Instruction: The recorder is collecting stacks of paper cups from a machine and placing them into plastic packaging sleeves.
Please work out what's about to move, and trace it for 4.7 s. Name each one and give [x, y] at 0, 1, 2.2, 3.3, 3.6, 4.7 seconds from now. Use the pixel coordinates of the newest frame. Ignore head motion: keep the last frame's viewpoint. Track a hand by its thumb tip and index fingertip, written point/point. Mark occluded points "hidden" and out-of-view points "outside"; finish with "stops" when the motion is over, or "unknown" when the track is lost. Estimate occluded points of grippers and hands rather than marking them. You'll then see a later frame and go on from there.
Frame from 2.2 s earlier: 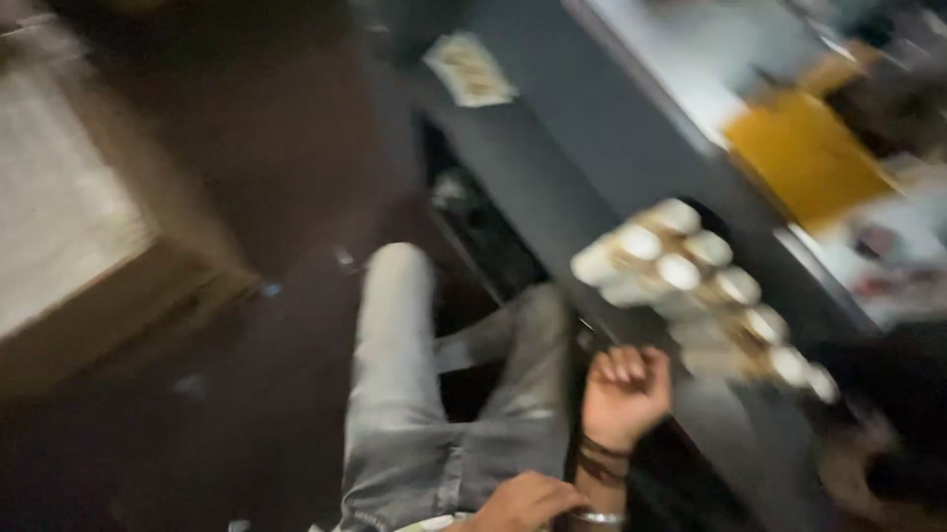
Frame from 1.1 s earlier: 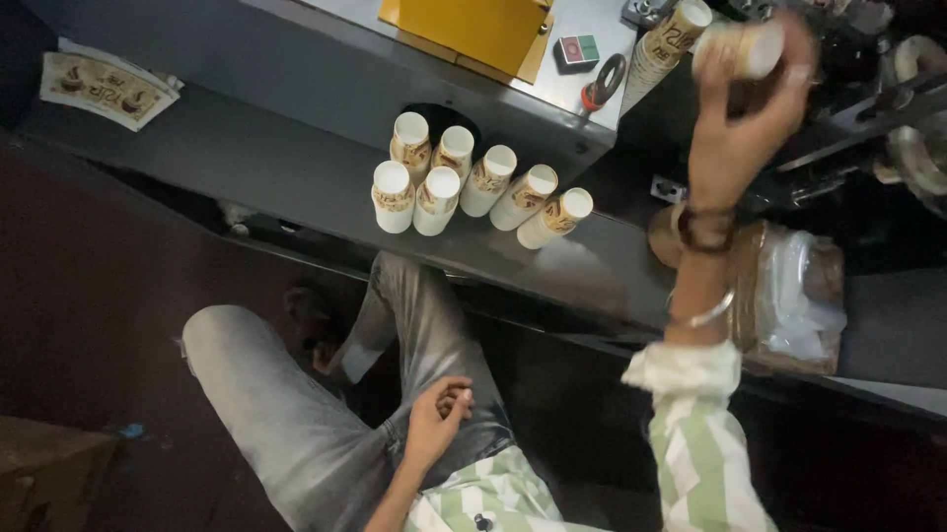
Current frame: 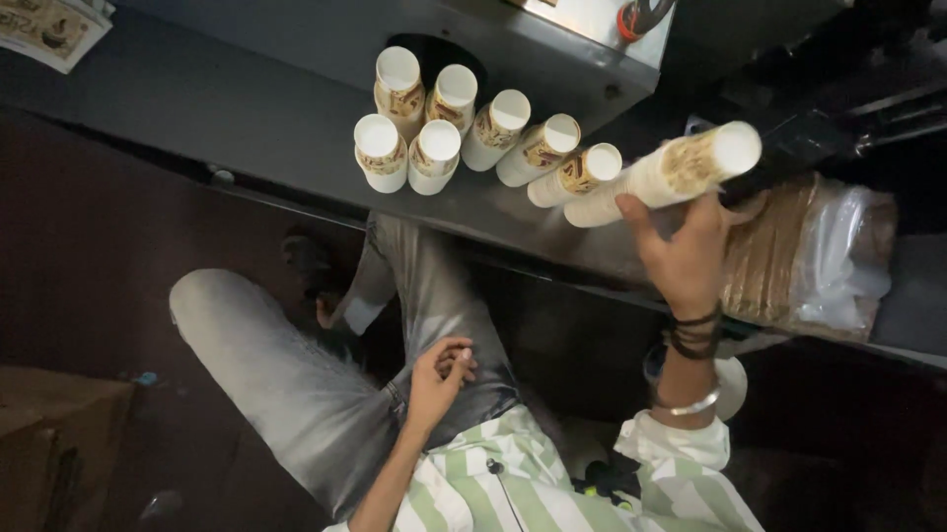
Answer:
stack of printed paper cups: [644, 183] [603, 203] stops
stack of printed paper cups: hidden [797, 196] [639, 211] stops
stack of nested paper cups: hidden hidden hidden hidden [355, 366] [448, 387]
left hand: [468, 355]/[471, 346] [466, 352]/[470, 343] [470, 336]/[473, 328] [375, 354]/[363, 297] [266, 342]/[279, 308] [458, 400]/[436, 343]
right hand: [625, 198]/[672, 155] [703, 213]/[788, 172] outside unknown

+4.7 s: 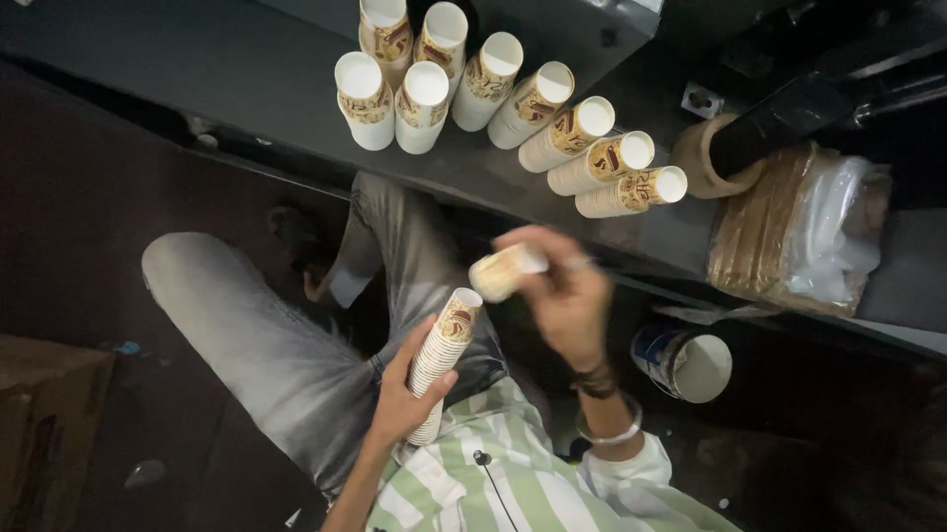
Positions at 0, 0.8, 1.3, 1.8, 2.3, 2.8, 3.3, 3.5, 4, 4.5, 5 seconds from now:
stack of printed paper cups: [632, 192] [536, 212] [466, 139] stops
stack of nested paper cups: [442, 362] [433, 360] [424, 379] [444, 311] [407, 346] [370, 355] [392, 348] [397, 343] [408, 334] [388, 350] [417, 331]
stack of printed paper cups: hidden hidden hidden hidden [529, 219] [518, 169] [509, 160] stops
left hand: [452, 374]/[430, 320] [446, 398]/[418, 341] [438, 429]/[407, 373] [397, 345]/[418, 325] [397, 340]/[414, 322] [358, 347]/[376, 332] [381, 342]/[395, 327] [385, 337]/[399, 321] [400, 334]/[426, 302] [380, 353]/[402, 321] [385, 318]/[415, 312]
right hand: [517, 272]/[523, 241] [501, 227]/[538, 207] [467, 230]/[486, 192] [470, 298]/[498, 244] [477, 263]/[505, 226] [483, 200]/[525, 172] [549, 182]/[610, 140] [557, 237]/[617, 185] [430, 307]/[428, 264] [499, 192]/[567, 150] [426, 333]/[443, 282]

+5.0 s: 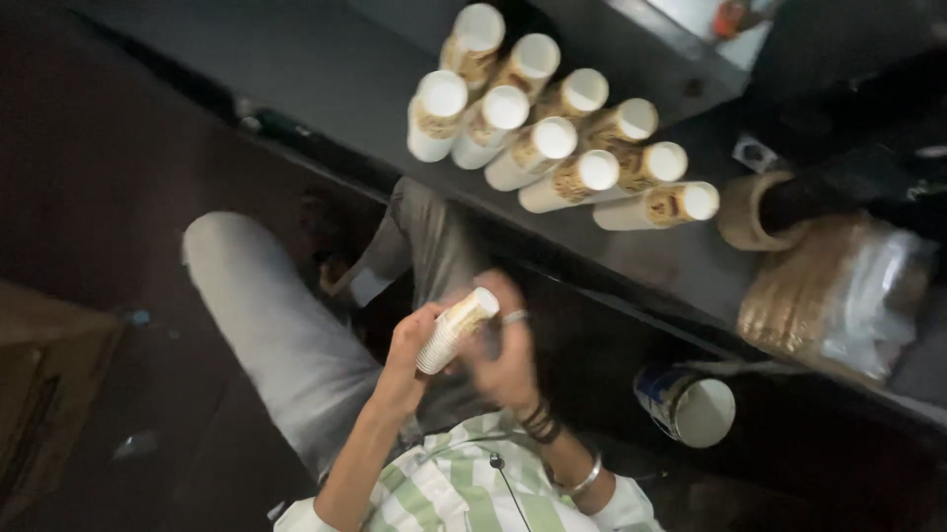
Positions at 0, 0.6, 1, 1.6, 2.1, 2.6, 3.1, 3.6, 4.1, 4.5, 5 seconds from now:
stack of nested paper cups: [457, 330] [661, 242] [707, 115] stops
bundle of clear plastic sleeves: [870, 296] [870, 296] [870, 296] [870, 296] [852, 268] [851, 253] [911, 265] [583, 284] [386, 305] [386, 316] [385, 318]
left hand: [420, 315]/[447, 313] [461, 317]/[482, 319] [457, 308]/[473, 310] [460, 306]/[476, 309] [463, 306]/[478, 308] [460, 305]/[476, 308] [456, 306]/[473, 309] [502, 353]/[492, 302] [379, 325]/[384, 303] [381, 339]/[381, 316] [318, 334]/[302, 296]
right hand: [464, 333]/[486, 286] [615, 246]/[656, 232] [658, 171]/[703, 147] [880, 277]/[886, 287] [854, 282]/[867, 277] [841, 274]/[852, 276] [901, 310]/[942, 310] [638, 298]/[647, 264] [402, 349]/[395, 317] [416, 343]/[405, 337] [426, 333]/[422, 328]

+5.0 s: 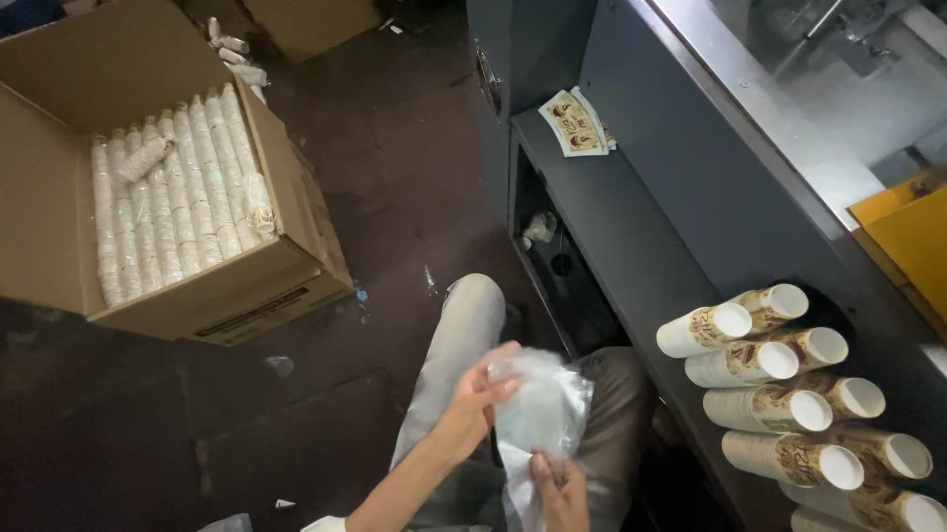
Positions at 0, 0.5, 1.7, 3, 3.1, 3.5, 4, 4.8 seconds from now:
stack of printed paper cups: [852, 525] [852, 525] [852, 525] [852, 525] [852, 525] [852, 525] [852, 525] [699, 514]
bundle of clear plastic sleeves: [536, 421] [501, 418] [548, 447] [534, 425] [502, 387] [505, 388] [555, 489] [664, 459]
clear plastic sleeve: hidden hidden hidden [599, 464] [584, 460] [532, 444] [499, 466] outside
left hand: [517, 391]/[519, 358] [507, 401]/[511, 390] [551, 459]/[561, 428] [528, 467]/[534, 439] [516, 432]/[520, 430] [524, 422]/[527, 420] [543, 507]/[539, 499] [684, 490]/[691, 493]
right hand: [537, 461]/[534, 454] [513, 472]/[514, 458] [583, 424]/[594, 411] [659, 457]/[652, 441] [666, 472]/[639, 443] [586, 421]/[577, 417] [550, 500]/[555, 505] [814, 516]/[809, 517]

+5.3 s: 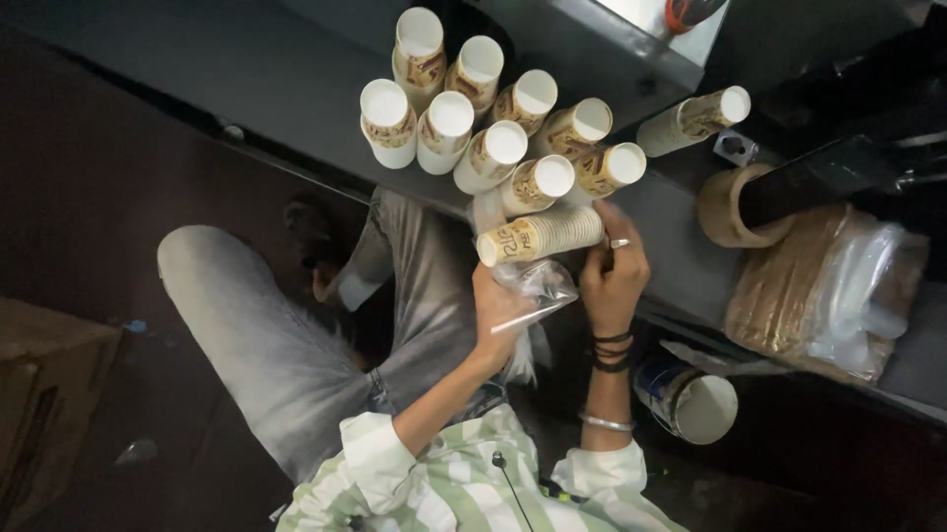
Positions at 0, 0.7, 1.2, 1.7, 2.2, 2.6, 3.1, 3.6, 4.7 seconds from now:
stack of printed paper cups: [540, 236] [584, 245] [574, 237] [574, 237] [528, 319] [394, 476] [327, 514] outside outside
bundle of clear plastic sleeves: [500, 273] [518, 264] [554, 307] [489, 248] [468, 263] [376, 321] [351, 352] [93, 502] [361, 327]
clear plastic sleeve: [533, 296] [552, 324] [584, 331] [579, 333] [521, 331] [376, 493] outside outside outside
left hand: [542, 279]/[534, 249] [555, 273]/[547, 240] [542, 310]/[550, 290] [554, 283]/[562, 269] [509, 275]/[513, 269] [415, 358]/[417, 339] [367, 379]/[382, 342] [80, 477]/[72, 442] [366, 356]/[367, 346]
right hand: [601, 239]/[598, 204] [540, 258]/[572, 218] [666, 363]/[677, 275] [657, 317]/[649, 303] [548, 264]/[551, 258] [425, 372]/[421, 392] [385, 353]/[370, 339] [389, 318]/[379, 300] [397, 327]/[400, 327]

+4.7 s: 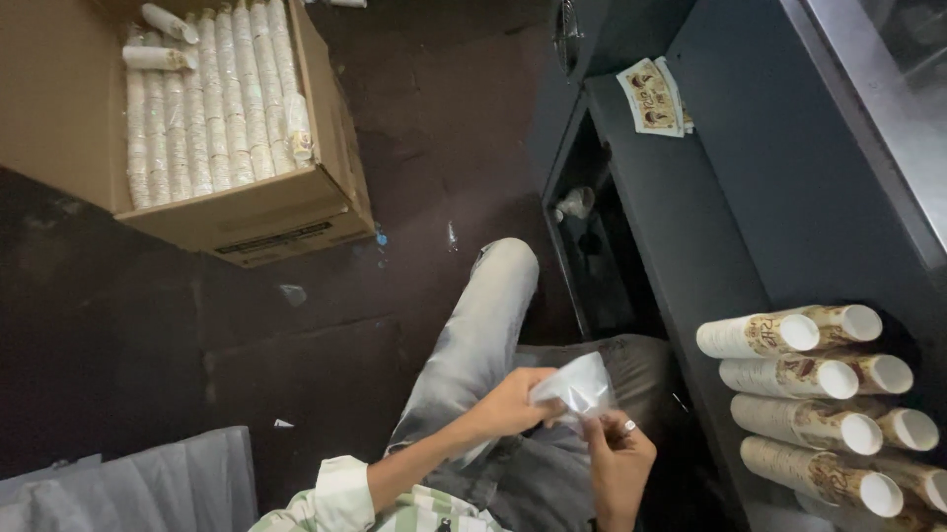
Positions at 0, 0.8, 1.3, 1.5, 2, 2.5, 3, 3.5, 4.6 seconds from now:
stack of printed paper cups: [820, 476] [820, 476] [820, 476] [820, 476] [820, 476] [820, 476] [820, 476] [820, 476] [541, 497]
bundle of clear plastic sleeves: [573, 390] [580, 398] [560, 360] [560, 367] [550, 364] [571, 387] [567, 437] [706, 413] [570, 393]
clear plastic sleeve: hidden hidden [588, 391] [578, 414] [543, 407] [577, 433] [571, 491] [773, 489] [543, 490]
left hand: [568, 412]/[571, 406] [578, 415]/[572, 412] [571, 385]/[571, 396] [568, 387]/[567, 398] [578, 397]/[581, 394] [575, 425]/[576, 424] [568, 478]/[563, 479] [751, 440]/[746, 449] [572, 435]/[585, 423]
right hand: [587, 416]/[585, 418] [598, 413]/[589, 422] [586, 411]/[582, 430] [605, 425]/[597, 437] [593, 404]/[588, 376] [626, 430]/[600, 422] [605, 493]/[598, 485] [809, 483]/[835, 489] [589, 432]/[588, 419]

